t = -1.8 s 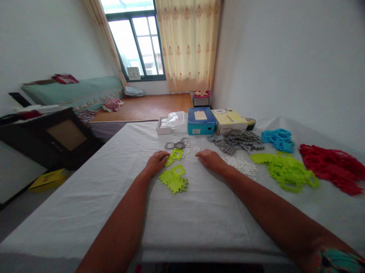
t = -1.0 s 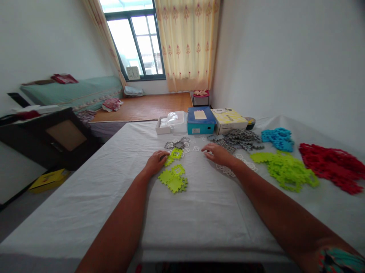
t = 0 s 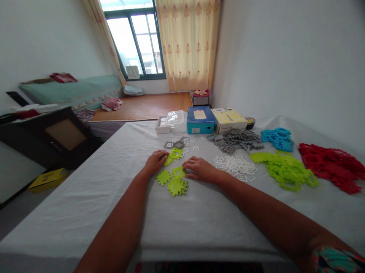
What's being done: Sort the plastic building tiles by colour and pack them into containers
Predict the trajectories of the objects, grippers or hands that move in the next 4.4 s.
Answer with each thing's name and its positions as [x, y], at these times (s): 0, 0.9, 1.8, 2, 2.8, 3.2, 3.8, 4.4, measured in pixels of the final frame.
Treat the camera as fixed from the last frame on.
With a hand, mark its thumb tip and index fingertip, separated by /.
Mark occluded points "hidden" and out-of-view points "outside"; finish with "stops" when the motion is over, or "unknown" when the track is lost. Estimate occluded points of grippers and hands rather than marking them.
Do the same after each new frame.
green square frame tile: [179, 173] [185, 166] [191, 159] [195, 154] [201, 152] [198, 154] [196, 156] [194, 156]
right hand: [186, 177]/[184, 172] [192, 171]/[187, 170] [196, 159]/[195, 159] [199, 154]/[199, 154] [205, 150]/[203, 149] [202, 151]/[200, 150] [200, 154]/[198, 152] [199, 155]/[197, 153]

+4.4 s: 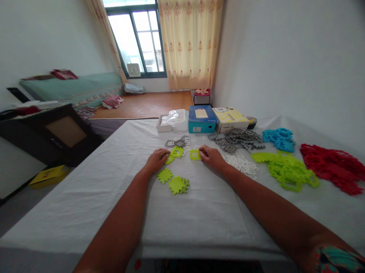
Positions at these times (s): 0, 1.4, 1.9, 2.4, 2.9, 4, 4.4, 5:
green square frame tile: [195, 155] [262, 143] [259, 160] hidden hidden hidden hidden hidden
solid green toothed tile: [177, 184] [177, 184] [177, 184] [176, 186] [209, 154] hidden hidden hidden
green square frame tile: [185, 185] [185, 185] [185, 185] [185, 185] [185, 185] [193, 172] [232, 156] hidden
green tile with round hole: [170, 159] [170, 159] [170, 159] [170, 159] [169, 160] [180, 162] stops
left hand: [167, 156]/[171, 154] [168, 155]/[171, 153] [167, 156]/[170, 154] [165, 156]/[170, 154] [166, 155]/[170, 154] [175, 145]/[178, 144] [171, 147]/[173, 146] [172, 147]/[175, 147]
right hand: [201, 154]/[198, 152] [270, 141]/[267, 143] [261, 160]/[260, 156] [175, 199]/[168, 184] [205, 154]/[203, 151] [193, 180]/[191, 170] [236, 152]/[231, 150] [233, 156]/[228, 153]

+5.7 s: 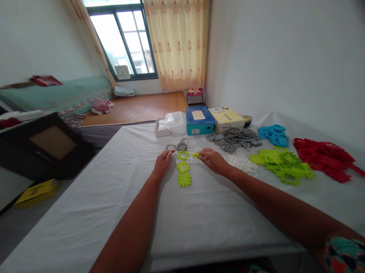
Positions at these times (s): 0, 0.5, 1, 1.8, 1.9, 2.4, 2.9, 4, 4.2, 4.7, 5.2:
green square frame tile: [194, 155] [276, 151] hidden hidden hidden hidden hidden hidden hidden hidden hidden
green tile with cut-out centre: [182, 155] [182, 155] [182, 155] [184, 151] [188, 146] [276, 135] hidden hidden hidden hidden hidden
solid green toothed tile: [185, 180] [185, 180] [185, 180] [185, 180] [185, 180] [185, 180] [185, 180] [184, 166] [228, 152] hidden hidden
right hand: [198, 159]/[195, 157] [286, 149]/[285, 148] [218, 162]/[213, 159] [188, 151]/[189, 151] [192, 146]/[194, 147] [275, 130]/[278, 138] [280, 136]/[280, 142] [190, 165]/[186, 163] [232, 148]/[227, 145] [298, 141]/[296, 139] [185, 172]/[182, 163]

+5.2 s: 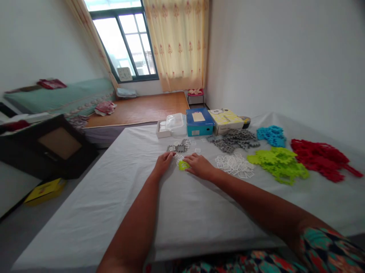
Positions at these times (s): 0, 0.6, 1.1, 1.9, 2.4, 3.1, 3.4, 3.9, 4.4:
green tile with round hole: [184, 165] [240, 146] hidden hidden hidden hidden hidden hidden hidden
grey frame tile: hidden [186, 142] [186, 142] [186, 142] [192, 150] [205, 166] [210, 157] [235, 148] hidden
dark-edged grey square tile: [181, 149] [181, 149] [181, 149] [178, 150] [176, 160] [185, 172] stops
left hand: [174, 154]/[176, 155] [174, 154]/[176, 155] [175, 154]/[177, 155] [165, 150]/[169, 149] [169, 152]/[171, 149] [176, 155]/[179, 157] stops
right hand: [186, 172]/[184, 163] [245, 148]/[245, 142] [269, 144]/[268, 140] [183, 149]/[184, 147] [176, 156]/[173, 152] [202, 171]/[199, 164] [211, 158]/[207, 157] [240, 149]/[237, 149] [231, 149]/[228, 150]

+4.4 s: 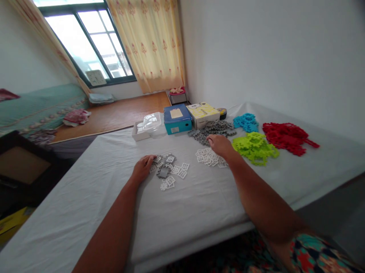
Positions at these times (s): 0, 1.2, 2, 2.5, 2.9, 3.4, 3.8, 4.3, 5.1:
white square lattice tile: [182, 174] [182, 174] [192, 162] hidden hidden hidden hidden hidden hidden
white square lattice tile: [185, 167] [202, 152] hidden hidden hidden hidden hidden hidden hidden
white square lattice tile: [176, 170] [176, 170] [176, 170] [176, 171] [183, 173] [199, 159] hidden hidden hidden
white square lattice tile: hidden hidden hidden hidden [175, 173] [175, 173] [175, 175] [197, 157] hidden
light grey toothed tile: hidden hidden hidden hidden hidden hidden hidden [172, 161] [180, 164]
white square window tile: hidden hidden hidden hidden hidden hidden hidden [171, 159] [181, 164]
right hand: [209, 142]/[207, 143] [202, 146]/[203, 148] [190, 161]/[192, 161] [179, 174]/[173, 168] [183, 174]/[179, 169] [193, 153]/[195, 155] [177, 179]/[173, 172] [197, 153]/[194, 154] [183, 170]/[178, 164]

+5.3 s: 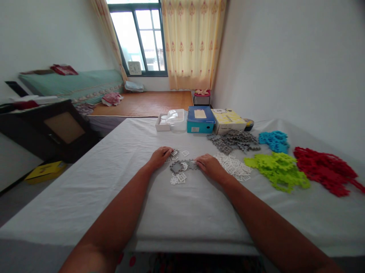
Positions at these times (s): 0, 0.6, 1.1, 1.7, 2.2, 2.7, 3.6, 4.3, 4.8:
white square window tile: [193, 162] [188, 164] [184, 166] [184, 166] [184, 168] [184, 169] [193, 169] [213, 158] hidden
right hand: [196, 164]/[193, 164] [195, 162]/[192, 157] [188, 166]/[186, 165] [196, 162]/[192, 157] [187, 174]/[183, 168] [186, 172]/[184, 167] [191, 172]/[191, 168] [211, 155]/[209, 155] [178, 191]/[175, 178]

